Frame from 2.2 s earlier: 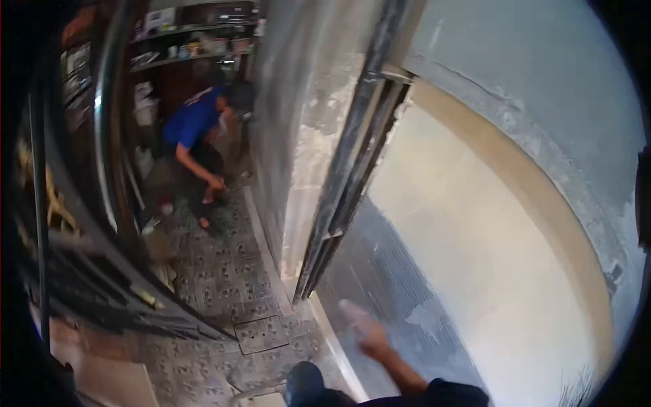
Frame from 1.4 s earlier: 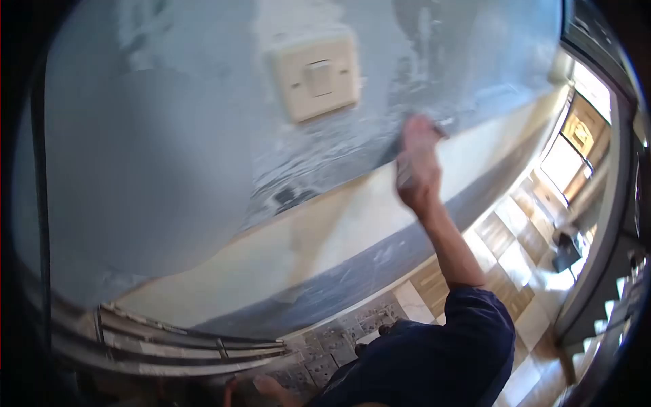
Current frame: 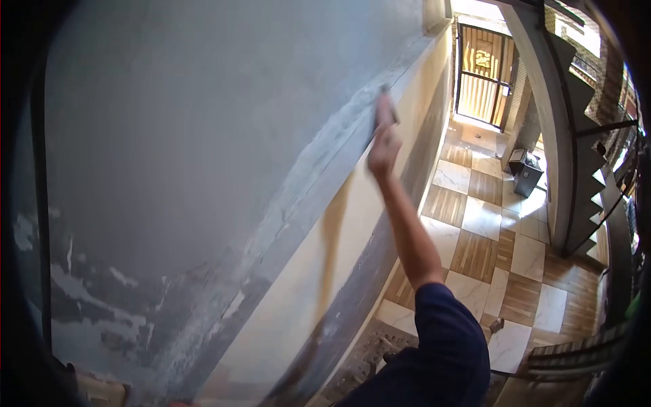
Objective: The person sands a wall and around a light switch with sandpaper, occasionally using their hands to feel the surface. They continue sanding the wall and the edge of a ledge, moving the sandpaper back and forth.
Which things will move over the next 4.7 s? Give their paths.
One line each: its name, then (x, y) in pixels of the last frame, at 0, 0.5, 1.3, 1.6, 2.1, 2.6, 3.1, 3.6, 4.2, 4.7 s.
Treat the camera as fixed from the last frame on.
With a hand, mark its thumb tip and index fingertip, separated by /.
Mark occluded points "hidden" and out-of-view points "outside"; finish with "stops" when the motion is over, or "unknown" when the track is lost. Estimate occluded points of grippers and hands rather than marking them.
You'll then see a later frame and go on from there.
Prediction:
folded sheet of sandpaper: (351, 156) (353, 152) (239, 321) (165, 404) outside hidden hidden hidden hidden hidden

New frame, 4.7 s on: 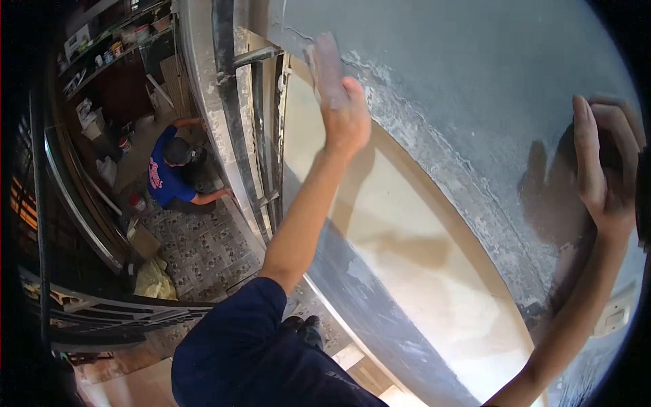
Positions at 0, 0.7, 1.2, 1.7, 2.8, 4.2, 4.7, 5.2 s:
folded sheet of sandpaper: (328, 69) (351, 93) (367, 116) (439, 177) (390, 126) (288, 37) (279, 39) (360, 106)
left hand: (361, 80)/(333, 48) (361, 111)/(367, 93) (402, 162)/(409, 123) (439, 204)/(450, 160) (445, 181)/(453, 136) (305, 43)/(290, 27) (288, 40)/(280, 42) (365, 104)/(352, 66)
right hand: (578, 106)/(588, 131) (579, 117)/(595, 151) (590, 127)/(598, 158) (572, 154)/(587, 183) (598, 163)/(595, 172) (543, 188)/(562, 225) (533, 195)/(555, 230) (522, 190)/(543, 219)

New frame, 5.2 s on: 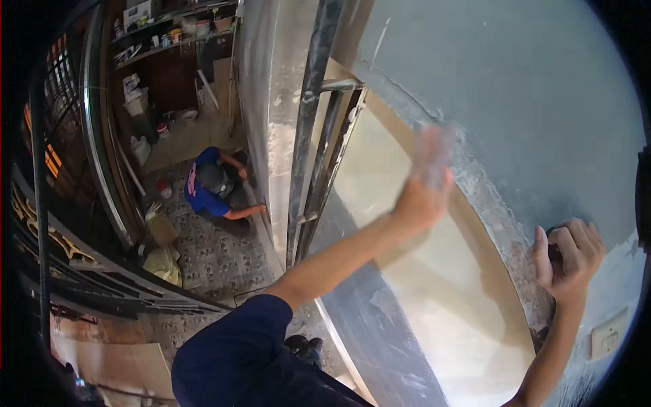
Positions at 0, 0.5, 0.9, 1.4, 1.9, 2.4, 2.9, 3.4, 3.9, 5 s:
folded sheet of sandpaper: (437, 155) (458, 177) (444, 162) (467, 180) (532, 266) (529, 317) (543, 340) (535, 335) (540, 331) hidden
left hand: (442, 154)/(436, 121) (455, 180)/(454, 143) (450, 175)/(446, 134) (473, 196)/(480, 152) (516, 293)/(536, 263) (509, 354)/(523, 336) (527, 369)/(555, 354) (514, 348)/(515, 342) (507, 348)/(510, 325) (524, 281)/(517, 280)
right hand: (546, 230)/(557, 250) (528, 242)/(536, 259) (524, 243)/(534, 260) (515, 250)/(528, 268) (521, 269)/(543, 242) (508, 322)/(549, 292) (541, 336)/(562, 333) (529, 347)/(533, 344) (511, 340)/(536, 311) unknown

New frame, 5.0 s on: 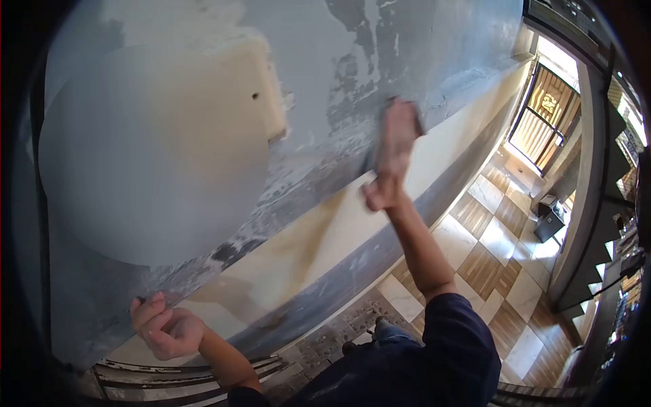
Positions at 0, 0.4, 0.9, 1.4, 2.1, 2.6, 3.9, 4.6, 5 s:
folded sheet of sandpaper: (402, 127) (444, 106) (490, 86) (476, 89) (490, 79) (496, 74) (453, 99) (429, 121) (410, 128)
left hand: (152, 330)/(163, 312) (152, 317)/(163, 305) (294, 230)/(283, 227) (398, 115)/(372, 92) (402, 125)/(374, 95) (389, 123)/(370, 90) (395, 198)/(350, 154) (114, 277)/(86, 295) (136, 287)/(89, 304)
right hand: (375, 190)/(397, 109) (439, 149)/(449, 92) (471, 110)/(478, 80) (469, 122)/(474, 79) (482, 95)/(480, 75) (496, 71)/(489, 69) (446, 106)/(447, 91) (401, 139)/(431, 102) (387, 142)/(414, 93)

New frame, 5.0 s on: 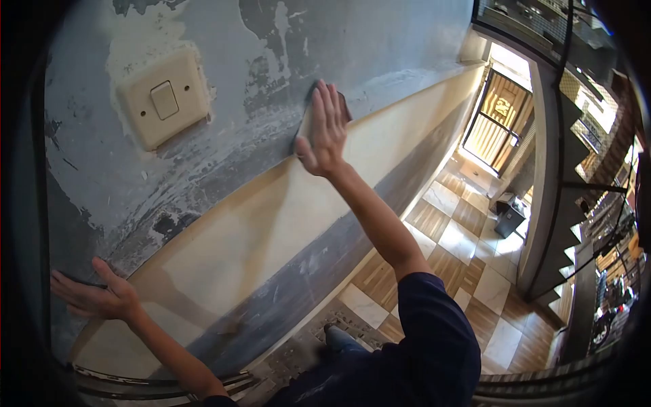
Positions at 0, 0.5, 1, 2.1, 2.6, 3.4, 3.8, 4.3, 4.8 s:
folded sheet of sandpaper: (323, 117) (275, 132) (316, 126) (368, 101) (369, 104) (372, 90) (357, 104) (325, 125) (289, 145)
left hand: (92, 255)/(53, 268) (143, 205)/(75, 218) (207, 185)/(131, 174) (300, 144)/(321, 106) (300, 123)/(324, 104) (171, 205)/(149, 186) (111, 247)/(95, 234) (103, 244)/(80, 243) unknown
right hand: (303, 131)/(327, 87) (255, 158)/(279, 102) (296, 144)/(323, 99) (368, 112)/(387, 88) (367, 116)/(385, 91) (363, 91)/(386, 70) (334, 107)/(360, 81) (312, 114)/(327, 88) (265, 161)/(292, 108)

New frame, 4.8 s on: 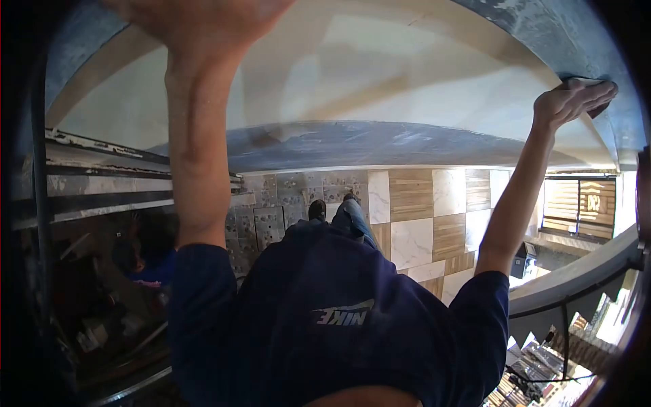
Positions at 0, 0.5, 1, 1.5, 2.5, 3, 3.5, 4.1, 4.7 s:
folded sheet of sandpaper: (593, 99) (584, 78) (593, 57) (595, 92) (590, 110) (589, 109) hidden hidden hidden
right hand: (579, 83)/(608, 83) (528, 68)/(580, 53) (547, 61)/(592, 33) (572, 72)/(615, 81) (582, 75)/(608, 94) (588, 93)/(607, 103) unknown

